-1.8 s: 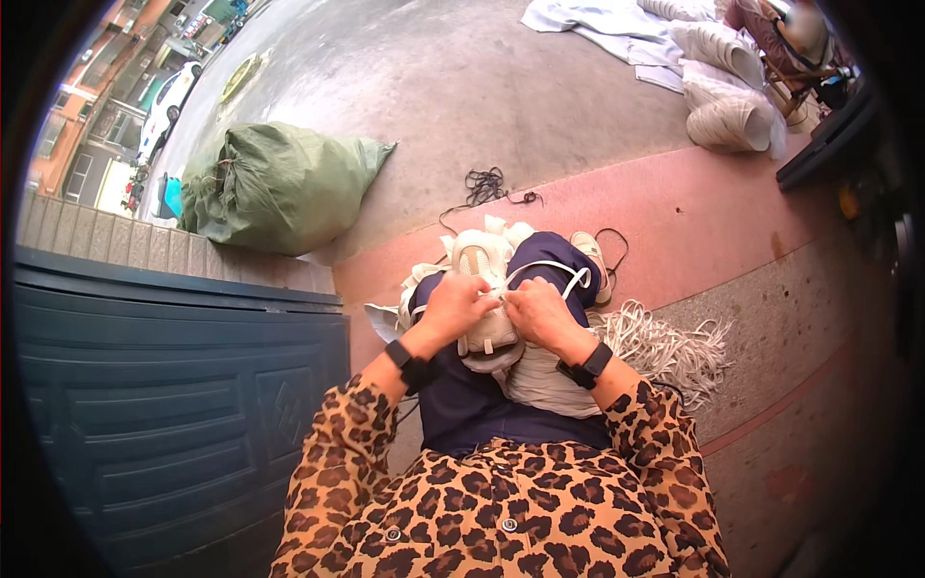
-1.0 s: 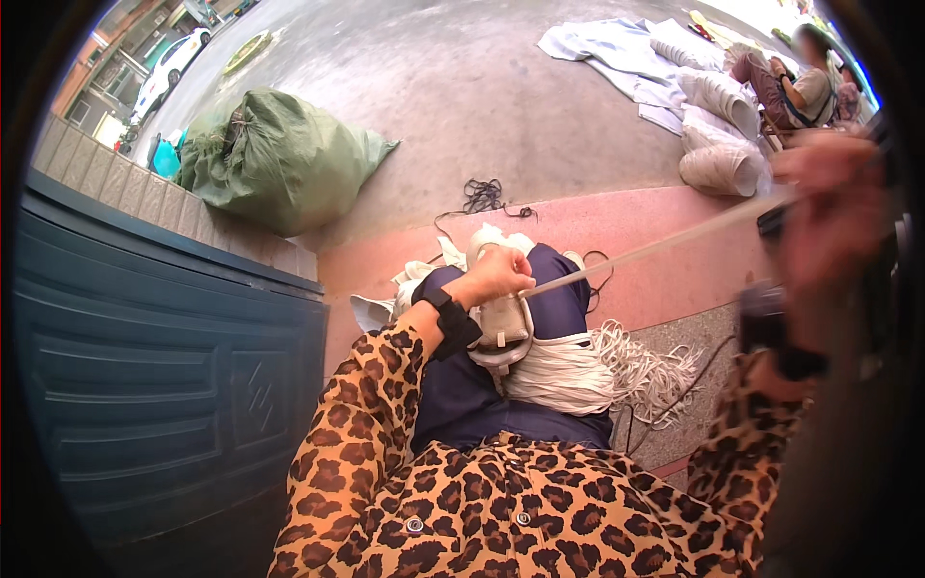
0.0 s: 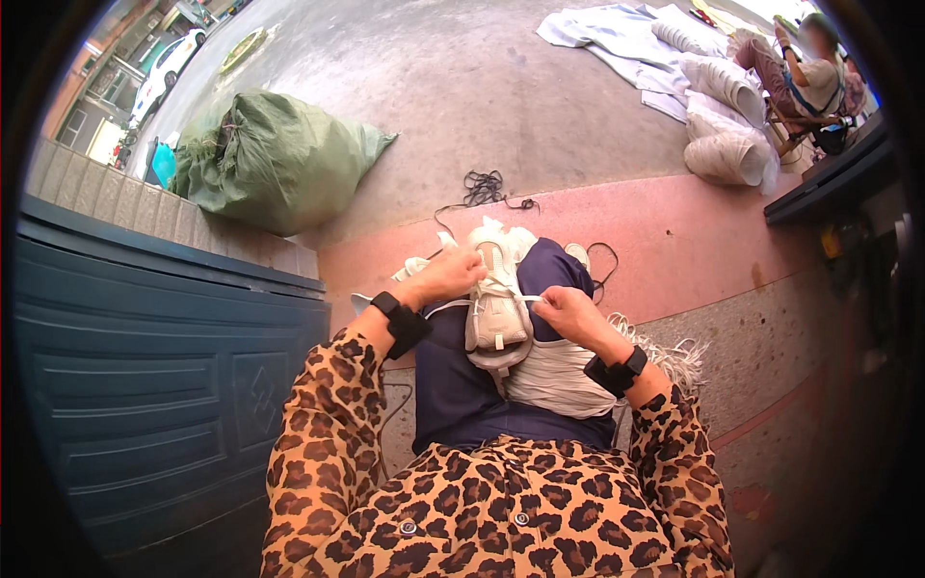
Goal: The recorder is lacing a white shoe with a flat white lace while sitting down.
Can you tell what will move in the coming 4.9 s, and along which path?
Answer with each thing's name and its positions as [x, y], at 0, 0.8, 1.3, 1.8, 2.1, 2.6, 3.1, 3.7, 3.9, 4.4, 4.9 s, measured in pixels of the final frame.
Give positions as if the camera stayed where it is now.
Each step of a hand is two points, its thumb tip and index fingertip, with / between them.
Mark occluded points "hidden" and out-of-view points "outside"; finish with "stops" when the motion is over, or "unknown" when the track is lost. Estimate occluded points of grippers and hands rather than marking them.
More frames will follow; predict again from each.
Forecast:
flat white shoelace: [503, 295] [484, 293] [494, 295] [547, 300] [518, 293] [460, 300] [490, 296] [493, 290] [500, 294] stops
left hand: [483, 271]/[481, 272] [463, 290]/[465, 274] [448, 287]/[454, 276] [495, 302]/[496, 303] [467, 273]/[475, 281] [201, 228]/[209, 222] [467, 296]/[474, 296] [493, 311]/[487, 308] [482, 309]/[477, 308] [472, 301]/[474, 293] [486, 306]/[482, 308]
right hand: [536, 312]/[544, 313] [489, 314]/[494, 310] [639, 251]/[654, 267] [885, 271]/[882, 290] [784, 200]/[774, 208] [515, 315]/[515, 312] [512, 306]/[514, 305] [504, 308]/[497, 294] [520, 305]/[516, 285] [512, 294]/[508, 298] [512, 290]/[508, 298]

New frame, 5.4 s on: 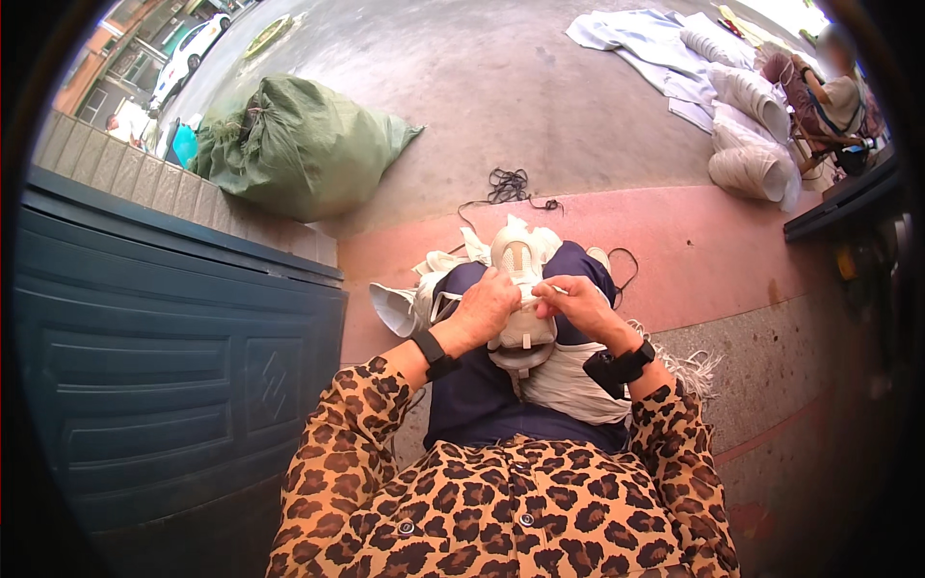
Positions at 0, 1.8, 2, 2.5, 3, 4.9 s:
flat white shoelace: [526, 292] [518, 301] [519, 302] [503, 301] [529, 295] [494, 302]
left hand: [514, 305]/[514, 299] [261, 264]/[263, 262] [242, 270]/[246, 267] [481, 299]/[483, 301] [524, 302]/[520, 299] [211, 216]/[223, 209]
right hand: [539, 287]/[532, 297] [764, 293]/[763, 289] [773, 308]/[774, 315] [533, 300]/[512, 280] [547, 304]/[541, 284] [548, 294]/[558, 281]

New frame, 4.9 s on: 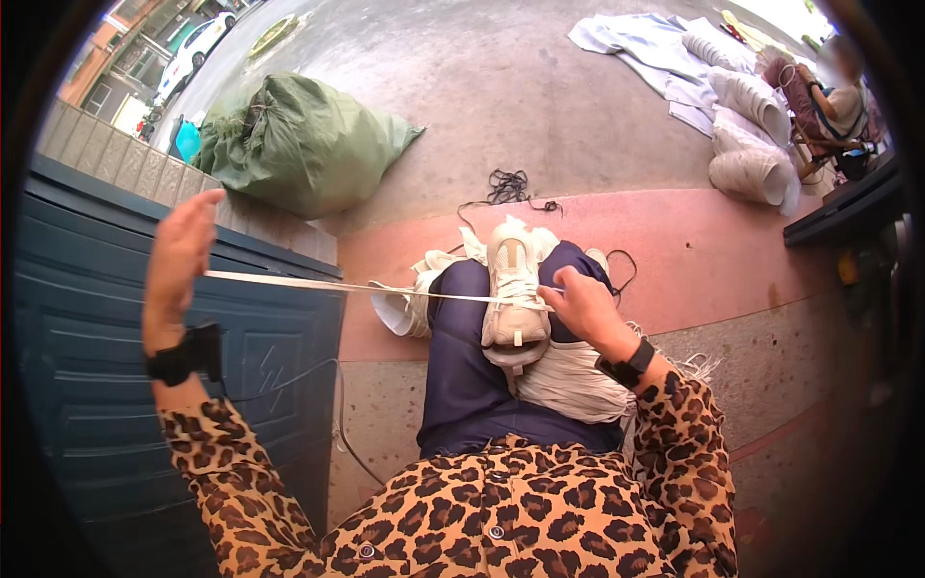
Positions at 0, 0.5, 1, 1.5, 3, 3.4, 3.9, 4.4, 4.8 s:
white laced shoe upper: [515, 298] [516, 296] [517, 294] [518, 296] [516, 300] [515, 291] [502, 301] [498, 319] [514, 298]
flat white shoelace: [491, 298] [521, 302] [518, 293] [518, 294] [547, 296] [522, 292] [499, 297] [529, 292] [521, 296]
left hand: [212, 206]/[224, 200] [488, 316]/[487, 314] [490, 312]/[490, 309] [498, 319]/[490, 313] [507, 288]/[506, 282] [486, 306]/[484, 305] [449, 296]/[446, 290] [568, 273]/[576, 273] [293, 197]/[305, 196]
right hand: [546, 293]/[556, 280] [562, 320]/[563, 324] [555, 306]/[554, 302] [546, 305]/[552, 304] [802, 197]/[792, 199] [509, 320]/[515, 319] [555, 227]/[577, 260] outside/[783, 89] [718, 208]/[715, 214]

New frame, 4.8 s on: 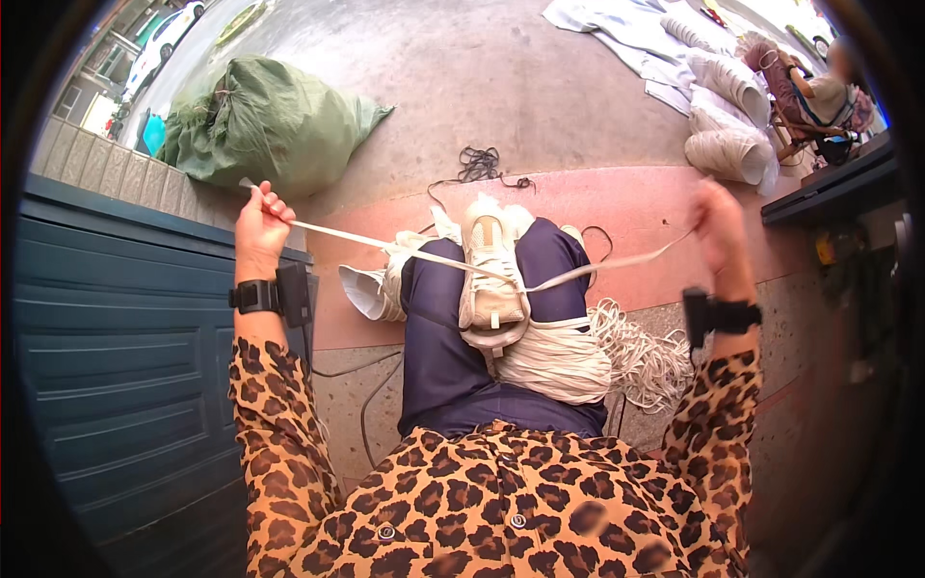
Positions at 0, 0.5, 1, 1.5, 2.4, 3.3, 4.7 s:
left hand: [258, 183]/[270, 182] [454, 297]/[457, 301] [460, 292]/[457, 294] [473, 303]/[461, 292] [489, 270]/[483, 266] [453, 297]/[455, 291] [487, 286]/[483, 276]
right hand: [702, 185]/[699, 191] [539, 288]/[536, 288] [531, 295]/[531, 294] [529, 294]/[535, 292] [526, 300]/[517, 285] [541, 291]/[545, 269] [585, 288]/[592, 283]

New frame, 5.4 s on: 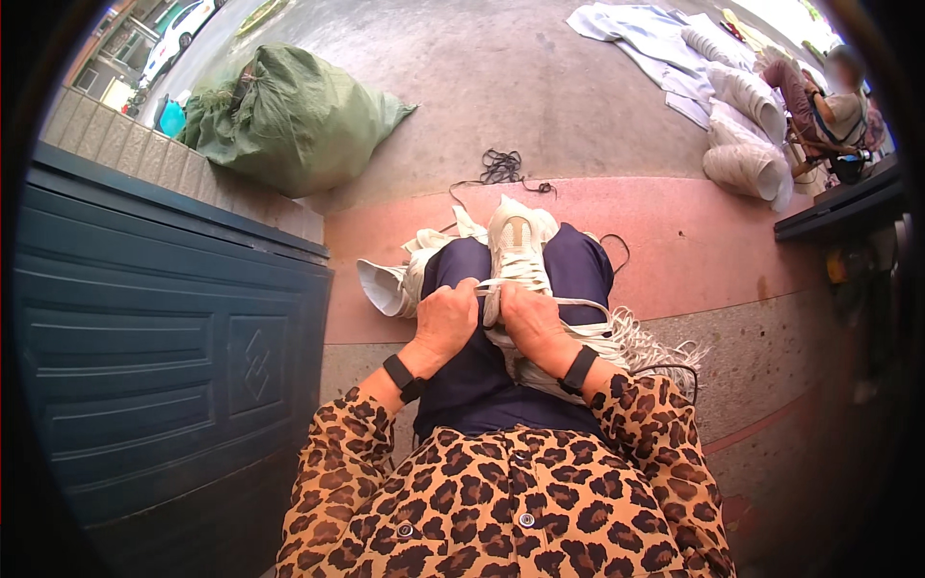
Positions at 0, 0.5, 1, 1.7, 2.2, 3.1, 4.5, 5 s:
flat white shoelace: [517, 280] [518, 277] [535, 259] [520, 284] [518, 281] [520, 281] [546, 285] [546, 285]
left hand: [472, 297]/[473, 285] [465, 281]/[462, 273] [512, 232]/[521, 251] [471, 303]/[473, 302] [476, 299]/[473, 300] [501, 311]/[492, 304] [437, 273]/[419, 266] [437, 310]/[424, 297]
right hand: [507, 305]/[508, 299] [634, 208]/[648, 241] [692, 137]/[660, 147] [569, 304]/[571, 305] [561, 291]/[560, 290] [551, 305]/[556, 294] [597, 263]/[597, 248] [481, 276]/[471, 271]

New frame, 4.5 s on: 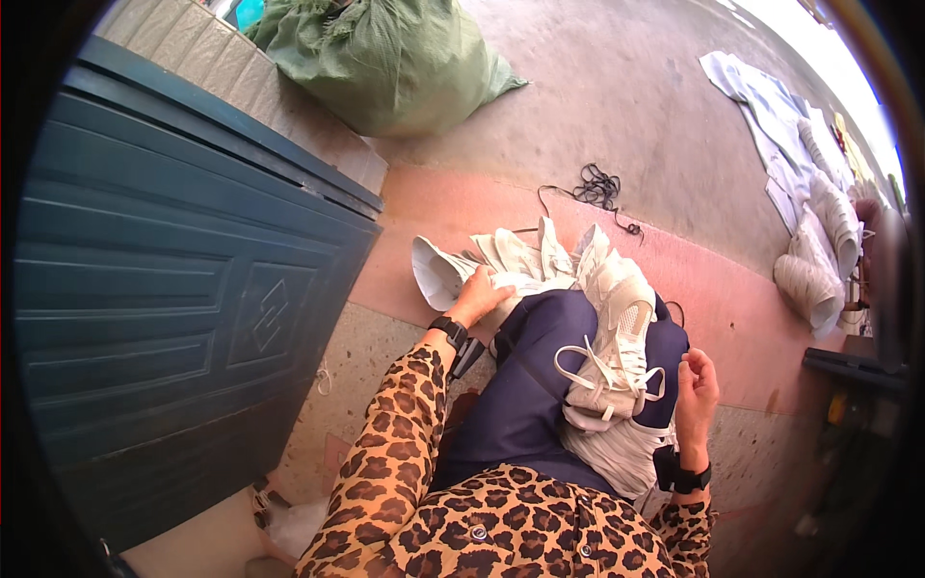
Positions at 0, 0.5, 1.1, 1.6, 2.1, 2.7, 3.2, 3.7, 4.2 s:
white unlaced shoe upper: [520, 286] [573, 326] [574, 351] [599, 340] [566, 368] [603, 349] [612, 370] [612, 375] [596, 351]
left hand: [511, 289]/[491, 271] [530, 375]/[522, 357] [490, 297]/[485, 287] [561, 335]/[552, 331] [538, 438]/[536, 394] [554, 411]/[564, 388] [556, 446]/[583, 435] [580, 411]/[571, 381] [557, 374]/[556, 362]
right hand: [683, 366]/[690, 351] [593, 359]/[580, 343] [627, 363]/[608, 342] [649, 296]/[634, 283] [590, 361]/[575, 343] [680, 250]/[673, 241] [669, 417]/[684, 394] [615, 413]/[633, 400] [602, 396]/[613, 388]

